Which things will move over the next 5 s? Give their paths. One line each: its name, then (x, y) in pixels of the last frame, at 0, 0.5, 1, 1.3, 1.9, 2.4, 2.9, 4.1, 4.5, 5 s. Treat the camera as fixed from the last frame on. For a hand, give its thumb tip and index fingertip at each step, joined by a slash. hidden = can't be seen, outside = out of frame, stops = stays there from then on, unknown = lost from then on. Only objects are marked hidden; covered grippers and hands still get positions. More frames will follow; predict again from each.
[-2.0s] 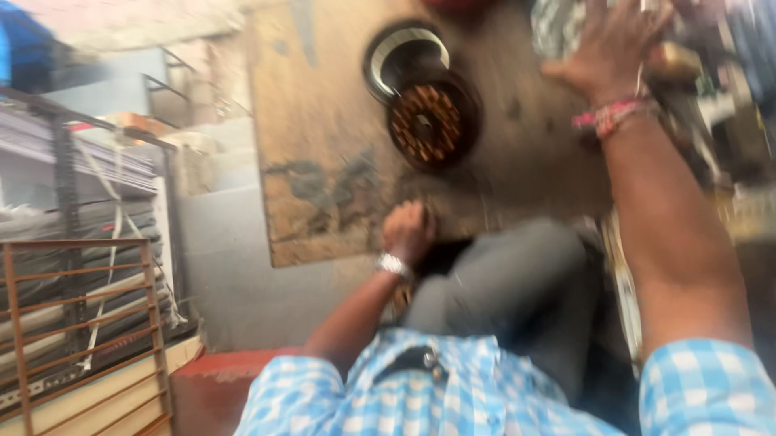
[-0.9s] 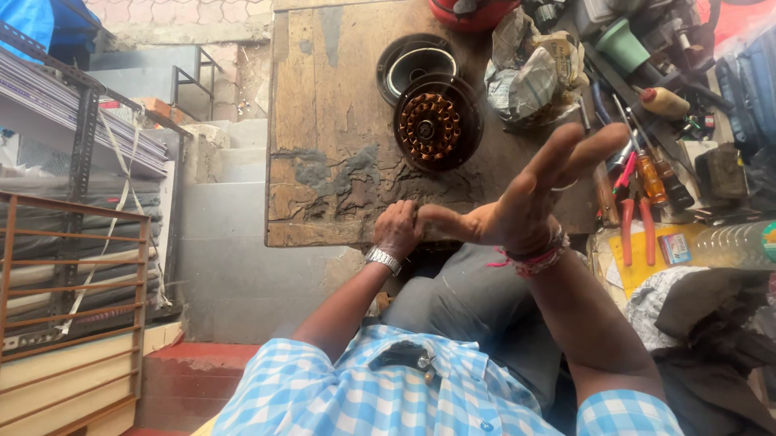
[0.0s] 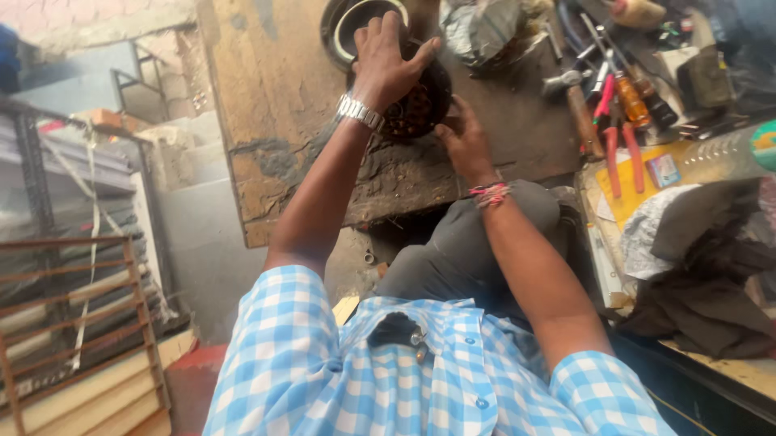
round dark fan motor with copper windings: (412, 97) (380, 124) (396, 143) (394, 131) (407, 102) (396, 107) (393, 118) (394, 114) (396, 113) (376, 103)
left hand: (433, 41)/(400, 31) (372, 81)/(341, 43) (410, 91)/(391, 41) (396, 79)/(389, 49) (402, 53)/(404, 35) (392, 49)/(392, 32) (394, 52)/(394, 26) (391, 49)/(388, 22) (390, 51)/(388, 16) (374, 34)/(377, 3)
right hand: (434, 123)/(446, 93) (409, 150)/(415, 137) (418, 127)/(416, 110) (417, 101)/(416, 98) (418, 111)/(421, 100) (422, 92)/(427, 86) (606, 19)/outside (416, 101)/(412, 93) (415, 97)/(415, 93) (411, 93)/(414, 77)

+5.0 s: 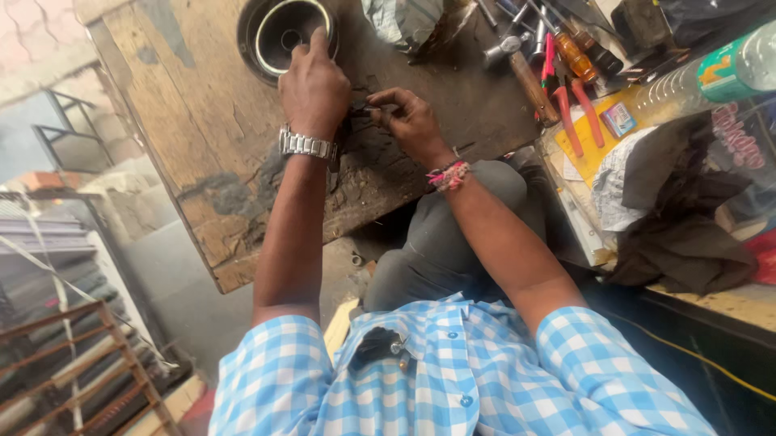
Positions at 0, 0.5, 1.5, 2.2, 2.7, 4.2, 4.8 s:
round dark fan motor with copper windings: (341, 127) (352, 120) (363, 124) stops
red-handled pliers: (570, 99) (597, 112) (457, 143) (404, 174) (386, 166) (478, 102) (482, 96)
wooden-handled ball-peen hammer: (523, 75) (523, 75) (523, 75) (523, 75) (523, 75) (523, 75) (550, 76)
left hand: (322, 63)/(319, 31) (337, 59)/(327, 25) (350, 61)/(346, 55) (345, 60)/(341, 50) (350, 59)/(343, 53) (348, 64)/(340, 31) (343, 68)/(336, 47)
right hand: (373, 115)/(372, 98) (605, 103)/(610, 94) (475, 160)/(455, 171) (415, 205)/(398, 184) (401, 187)/(378, 168) (483, 129)/(499, 103) (561, 99)/(568, 70)

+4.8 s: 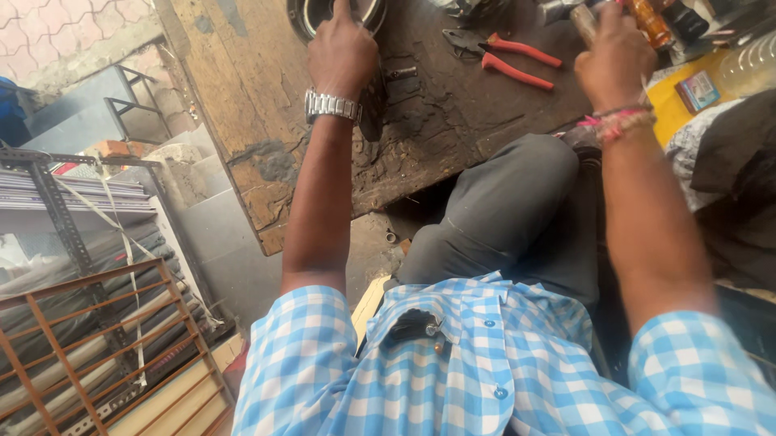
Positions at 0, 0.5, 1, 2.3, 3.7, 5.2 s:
round dark fan motor with copper windings: (372, 91) (367, 90) (366, 89) (357, 92) (344, 88) (355, 101)
wooden-handled ball-peen hammer: (583, 24) (528, 48) (507, 65) (430, 98) (468, 81) (460, 99)
left hand: (353, 28)/(345, 5) (335, 37)/(325, 10) (340, 33)/(331, 7) (322, 44)/(324, 20) (309, 42)/(297, 12) (302, 87)/(279, 57)
right hand: (595, 52)/(605, 18) (509, 77)/(529, 51) (493, 75)/(476, 101) (431, 113)/(431, 135) (458, 101)/(474, 83) (399, 129)/(396, 122)

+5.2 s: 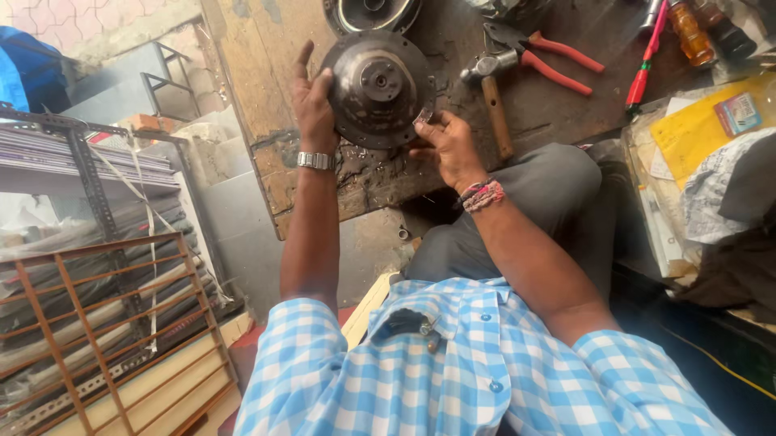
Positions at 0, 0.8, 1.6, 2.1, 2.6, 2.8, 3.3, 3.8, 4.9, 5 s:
round dark fan motor with copper windings: (377, 90) (372, 91) (365, 86) (364, 95) (393, 87) (394, 87) (389, 84) (397, 96) (398, 48) (398, 48)
left hand: (326, 72)/(306, 41) (326, 85)/(318, 65) (410, 145)/(406, 133) (307, 59)/(299, 61) (332, 59)/(333, 69) (336, 53)/(343, 61) (345, 72)/(337, 65) (408, 121)/(368, 84) (434, 139)/(428, 100) (438, 143)/(426, 94)
right hand: (417, 121)/(416, 114) (416, 118)/(433, 91) (513, 149)/(518, 131) (441, 123)/(448, 110) (451, 98)/(451, 78) (448, 101)/(444, 74) (426, 97)/(440, 71) (465, 92)/(476, 73) (525, 166)/(525, 162) (516, 161)/(516, 157)

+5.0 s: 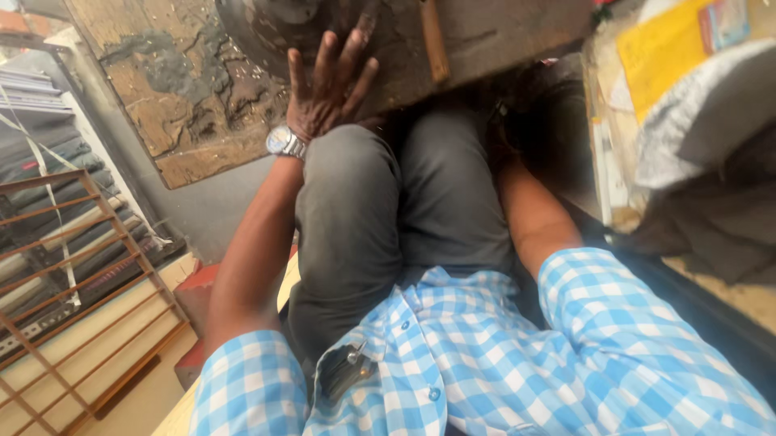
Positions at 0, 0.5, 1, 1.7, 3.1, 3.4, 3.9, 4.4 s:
round dark fan motor with copper windings: (295, 18) (295, 18) (295, 18) (295, 18) (295, 18) (315, 113) (316, 116) (296, 131)
flanged metal pipe stand: hidden hidden hidden hidden (539, 319) (571, 343) (572, 354) outside
left hand: (383, 126)/(372, 61) (395, 144)/(393, 106) (374, 151)/(370, 118) (383, 159)/(387, 137) (205, 44)/(175, 29) (249, 76)/(268, 83) (261, 83)/(284, 81) (243, 94)/(267, 94)
right hand: (480, 136)/(481, 131) (449, 114)/(451, 110) (465, 178)/(467, 175) (447, 126)/(451, 123) (552, 280)/(559, 258) (600, 295)/(609, 276) (595, 338)/(606, 318) outside/(603, 410)

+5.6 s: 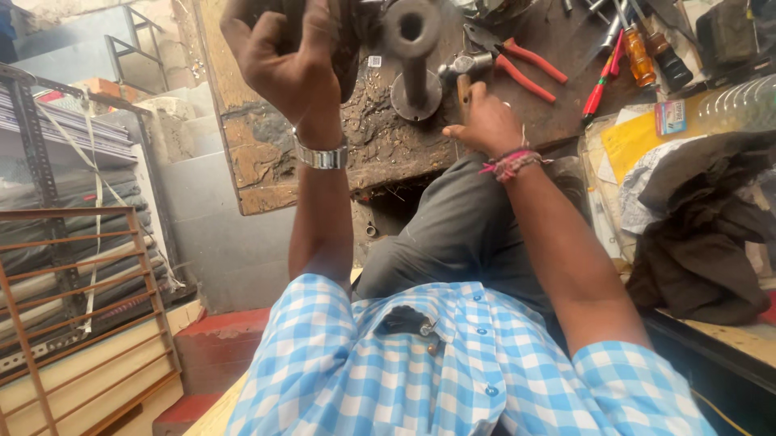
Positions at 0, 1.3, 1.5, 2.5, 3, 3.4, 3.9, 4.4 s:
round dark fan motor with copper windings: (318, 30) (348, 17) (342, 5) (357, 19) (353, 0) (339, 10) (323, 13) (347, 2)
wooden-handled ball-peen hammer: (466, 87) (480, 15) outside outside outside outside hidden hidden
left hand: (311, 6)/(308, 39) outside outside/(338, 19) outside outside/(331, 2) (344, 41)/(337, 53) (343, 51)/(336, 66) (345, 8)/(327, 12)
right hand: (451, 129)/(477, 94) (486, 6)/outside (475, 2)/outside outside (478, 11)/outside (468, 33)/outside outside (454, 35)/outside

